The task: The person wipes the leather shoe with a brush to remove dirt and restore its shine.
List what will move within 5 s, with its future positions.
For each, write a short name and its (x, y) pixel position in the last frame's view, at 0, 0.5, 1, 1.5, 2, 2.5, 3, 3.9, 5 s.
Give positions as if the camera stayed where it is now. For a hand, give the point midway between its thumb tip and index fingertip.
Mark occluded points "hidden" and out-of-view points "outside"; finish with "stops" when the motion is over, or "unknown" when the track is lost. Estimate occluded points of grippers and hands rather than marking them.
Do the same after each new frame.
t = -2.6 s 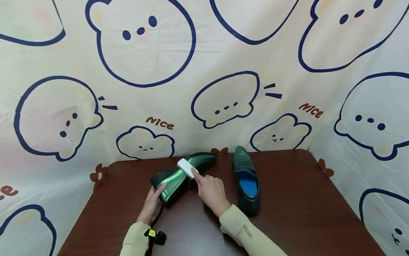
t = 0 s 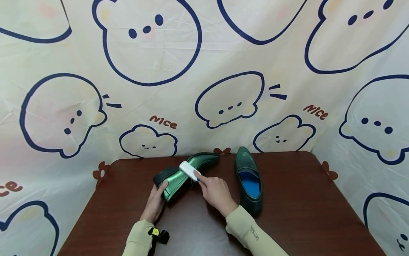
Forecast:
white shoe brush with blue-patterned handle: (195, 176) (216, 168) (200, 172) (210, 167) (202, 170) (212, 166) (211, 166) (206, 169) (212, 167)
right hand: (193, 178) (210, 169) (198, 173) (205, 168) (200, 170) (208, 166) (207, 165) (201, 171) (208, 168)

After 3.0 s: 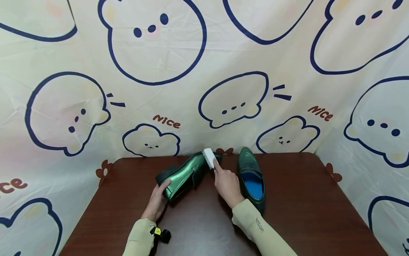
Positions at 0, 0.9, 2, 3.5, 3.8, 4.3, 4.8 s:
white shoe brush with blue-patterned handle: (214, 166) (208, 169) (214, 167) (210, 168) (204, 171) (198, 175) (215, 169)
right hand: (210, 165) (204, 171) (211, 168) (206, 168) (200, 172) (196, 176) (211, 169)

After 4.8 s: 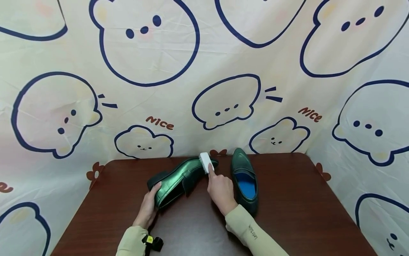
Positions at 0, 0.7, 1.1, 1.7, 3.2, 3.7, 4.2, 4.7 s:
white shoe brush with blue-patterned handle: (209, 170) (203, 172) (208, 170) (195, 172) (206, 170) (194, 172) (208, 170) (188, 171)
left hand: (159, 186) (159, 185) (159, 186) (159, 185) (172, 179) (171, 173) (166, 172) (167, 172)
right hand: (204, 170) (200, 172) (204, 171) (190, 174) (201, 170) (189, 173) (202, 169) (185, 171)

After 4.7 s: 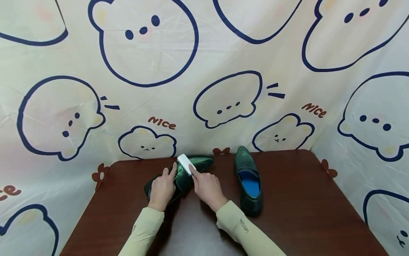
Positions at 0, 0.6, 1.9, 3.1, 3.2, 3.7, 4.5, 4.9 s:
white shoe brush with blue-patterned handle: (191, 171) (213, 169) (193, 172) (199, 170) (200, 170) (216, 170) (214, 169) (210, 167)
right hand: (188, 171) (209, 168) (191, 173) (196, 170) (197, 169) (212, 170) (210, 171) (208, 170)

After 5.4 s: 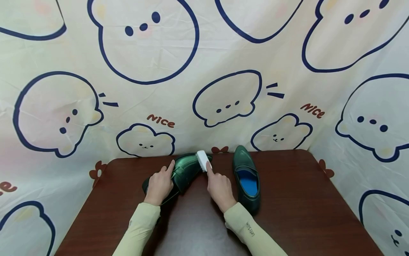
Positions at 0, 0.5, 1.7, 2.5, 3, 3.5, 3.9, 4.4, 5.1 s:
white shoe brush with blue-patterned handle: (206, 168) (212, 167) (213, 169) (207, 164) (246, 150) (273, 165) (272, 171) stops
right hand: (204, 170) (207, 168) (210, 171) (207, 164) (244, 150) (270, 163) (269, 170) stops

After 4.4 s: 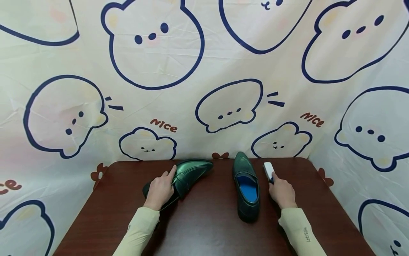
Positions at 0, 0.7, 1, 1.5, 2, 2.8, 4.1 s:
green leather loafer: (181, 183) (181, 183) (181, 183) (186, 172) (200, 186) (208, 188) (223, 186)
left hand: (170, 175) (171, 176) (171, 175) (169, 167) (187, 185) (196, 186) (211, 185)
right hand: (268, 179) (269, 178) (266, 166) (225, 166) (205, 187) (208, 189) (255, 178)

